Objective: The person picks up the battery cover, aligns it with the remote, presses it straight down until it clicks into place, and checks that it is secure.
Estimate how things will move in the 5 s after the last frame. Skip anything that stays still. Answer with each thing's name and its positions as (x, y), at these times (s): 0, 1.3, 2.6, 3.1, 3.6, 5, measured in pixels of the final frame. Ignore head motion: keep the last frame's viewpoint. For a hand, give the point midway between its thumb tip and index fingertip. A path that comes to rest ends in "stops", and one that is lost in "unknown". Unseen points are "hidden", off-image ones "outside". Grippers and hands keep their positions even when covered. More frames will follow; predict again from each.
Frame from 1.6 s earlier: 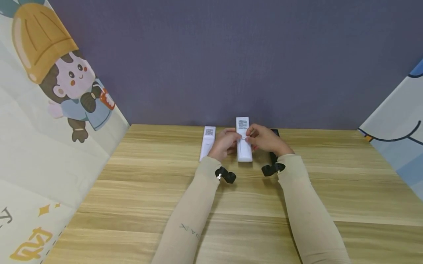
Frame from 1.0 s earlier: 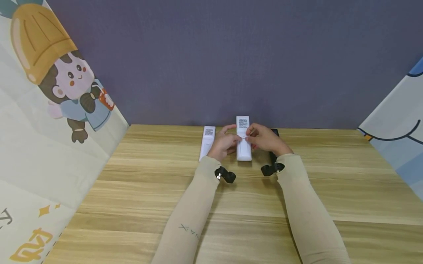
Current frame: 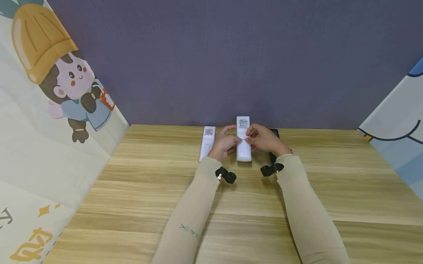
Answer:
left hand: (242, 133) (240, 138) (242, 135) (238, 142) (239, 145) (237, 149)

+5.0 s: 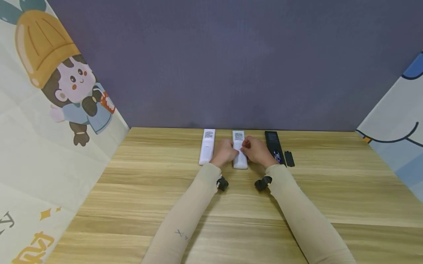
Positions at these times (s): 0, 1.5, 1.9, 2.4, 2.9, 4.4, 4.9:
left hand: (236, 153) (240, 143) (245, 134) (252, 133) (261, 137) (282, 148) (282, 147)
right hand: (245, 148) (250, 144) (263, 132) (279, 130) (288, 136) (291, 152) (291, 152)

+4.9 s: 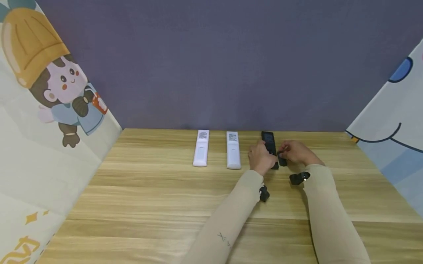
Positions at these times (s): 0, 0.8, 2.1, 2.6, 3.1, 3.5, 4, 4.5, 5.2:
black battery cover: (282, 159) (282, 159) (283, 161) (285, 160) (287, 156) (287, 154) (288, 151) (289, 149) (289, 145)
right hand: (283, 154) (284, 155) (284, 154) (286, 152) (290, 147) (289, 145) (289, 143) (291, 140) (292, 137)

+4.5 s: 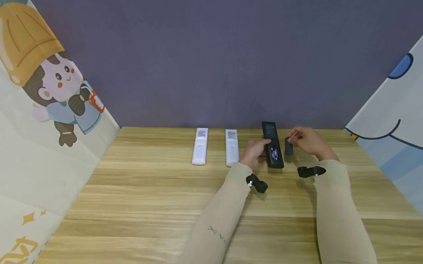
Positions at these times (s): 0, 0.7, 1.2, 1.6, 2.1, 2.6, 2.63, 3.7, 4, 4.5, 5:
black battery cover: (289, 147) (289, 143) (288, 142) (286, 142) (283, 142) (281, 143) (281, 143) (278, 147) (278, 148) (277, 148) (276, 153)
right hand: (291, 138) (292, 134) (292, 132) (290, 132) (288, 132) (286, 133) (286, 133) (283, 137) (282, 138) (282, 139) (280, 144)

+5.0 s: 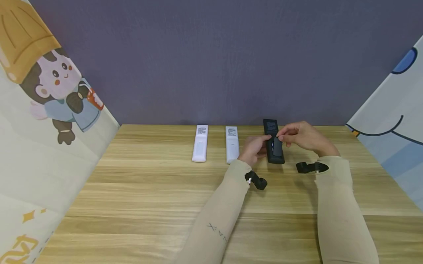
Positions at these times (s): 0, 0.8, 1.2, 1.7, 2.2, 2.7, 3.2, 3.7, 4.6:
black battery cover: (278, 147) (276, 152) (276, 152) (276, 153) stops
right hand: (281, 137) (280, 142) (279, 143) (278, 143) (277, 144) (276, 145) (279, 144) stops

